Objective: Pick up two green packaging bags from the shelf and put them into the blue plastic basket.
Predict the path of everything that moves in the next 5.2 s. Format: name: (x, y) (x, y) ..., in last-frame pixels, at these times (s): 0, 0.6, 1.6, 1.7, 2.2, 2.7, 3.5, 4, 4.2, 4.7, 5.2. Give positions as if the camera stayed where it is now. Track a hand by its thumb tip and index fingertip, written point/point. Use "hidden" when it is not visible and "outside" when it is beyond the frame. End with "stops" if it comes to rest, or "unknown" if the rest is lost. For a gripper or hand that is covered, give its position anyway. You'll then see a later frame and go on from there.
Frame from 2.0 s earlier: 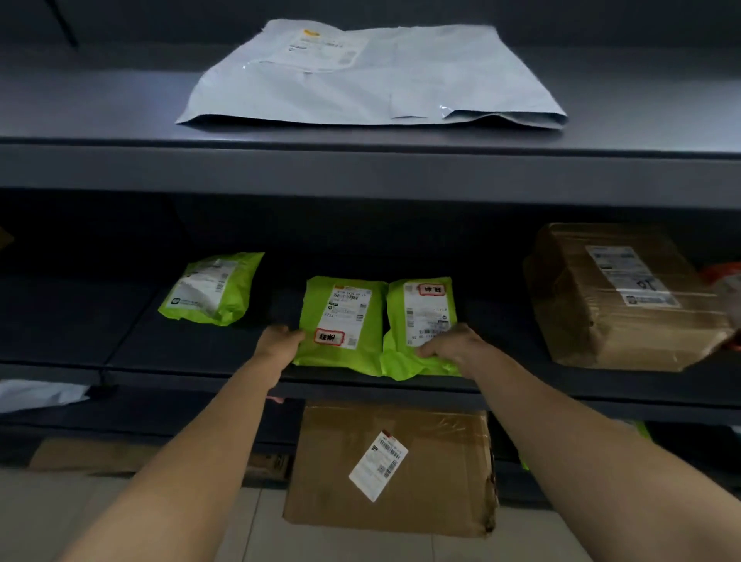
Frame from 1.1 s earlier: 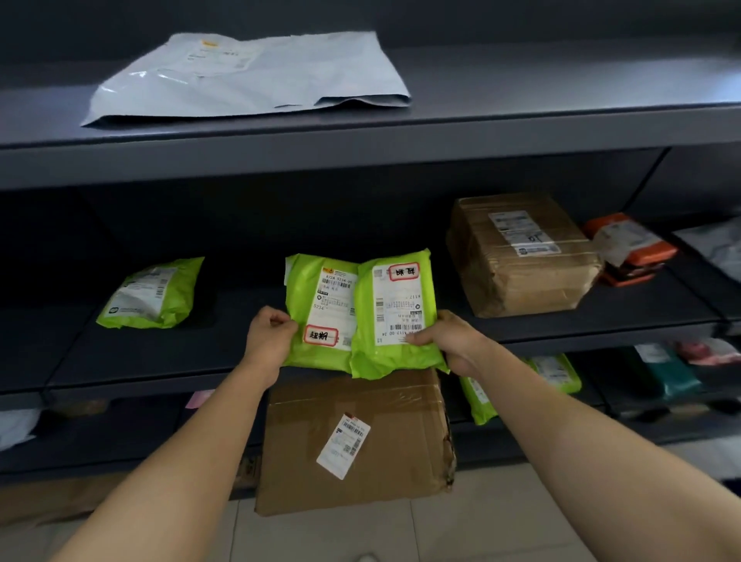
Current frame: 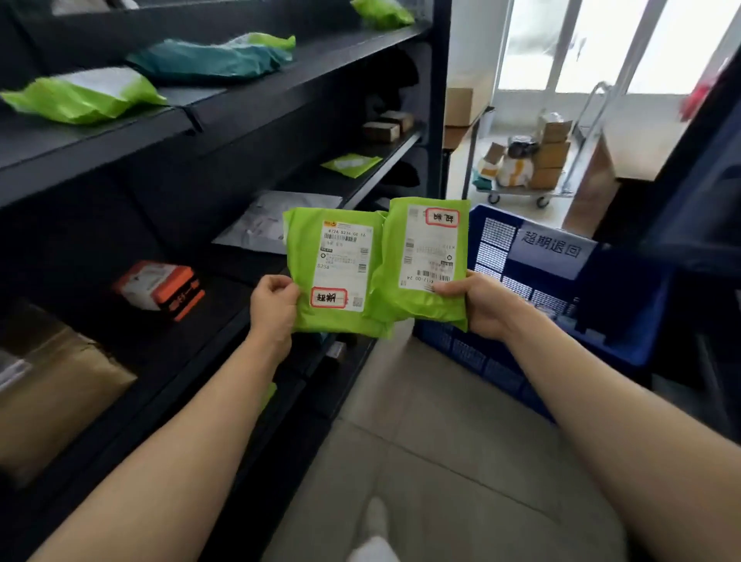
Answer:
green packaging bag with white label: (336, 270) (444, 178) (500, 177) (497, 188) (478, 255) (465, 287) (461, 295) stops
green packaging bag with white label: (425, 261) (519, 185) (541, 189) (534, 200) (506, 270) (489, 299) (485, 304) stops
left hand: (298, 286)/(295, 282) (412, 185)/(414, 178) (477, 181)/(480, 174) (475, 192)/(479, 185) (462, 252)/(464, 249) (451, 281)/(453, 281) (472, 266)/(473, 266) (500, 171)/(504, 170) (496, 118)/(500, 114) (448, 38)/(453, 32) (326, 64)/(328, 60)
right hand: (431, 293)/(421, 275) (513, 205)/(513, 197) (539, 198)/(539, 198) (533, 209)/(534, 209) (505, 278)/(507, 279) (490, 305)/(489, 306) (494, 278)/(493, 276) (516, 173)/(512, 177) (515, 119)/(510, 123) (468, 38)/(459, 47) (335, 64)/(333, 76)

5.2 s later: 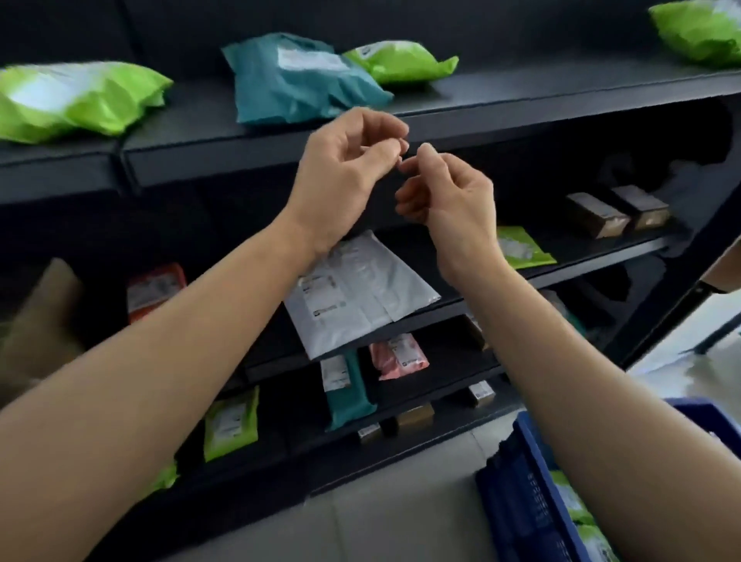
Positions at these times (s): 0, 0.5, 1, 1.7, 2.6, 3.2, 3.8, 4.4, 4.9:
green packaging bag with white label: (163, 477) (163, 477) (163, 477) (163, 477) (163, 477) (163, 477) (163, 477) (141, 464) (165, 458)
left hand: (391, 146)/(403, 138) (180, 187)/(199, 173) (104, 422)/(128, 377) unknown
right hand: (424, 147)/(400, 171) (252, 164)/(235, 205) (225, 304)/(207, 387) outside (18, 524)/(15, 559) (118, 472)/(131, 488) (176, 458)/(190, 459) (214, 430)/(244, 415) (222, 445)/(240, 432)

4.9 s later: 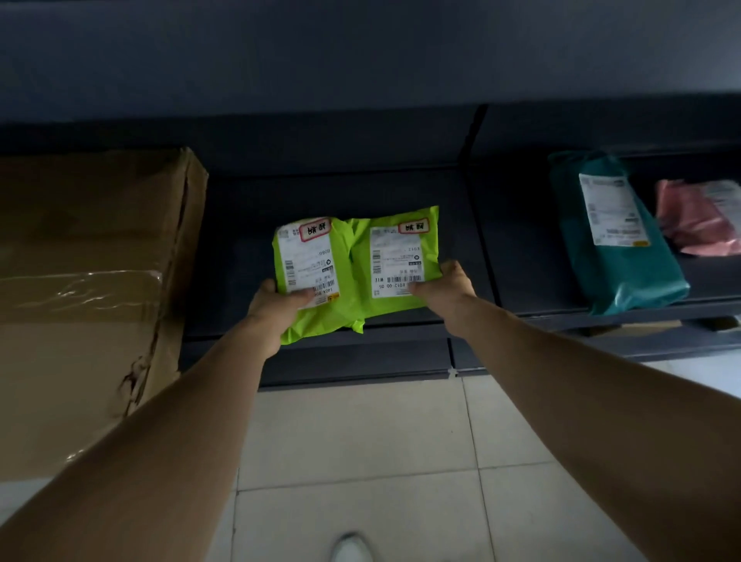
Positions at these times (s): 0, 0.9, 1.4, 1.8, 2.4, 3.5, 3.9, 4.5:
green packaging bag with white label: (315, 278) (447, 315) outside hidden hidden hidden hidden outside
green packaging bag with white label: (396, 262) (531, 304) outside hidden hidden hidden hidden outside
left hand: (317, 292)/(299, 287) (453, 320)/(417, 308) outside unknown
right hand: (410, 284)/(431, 272) (585, 357)/(591, 345) outside unknown

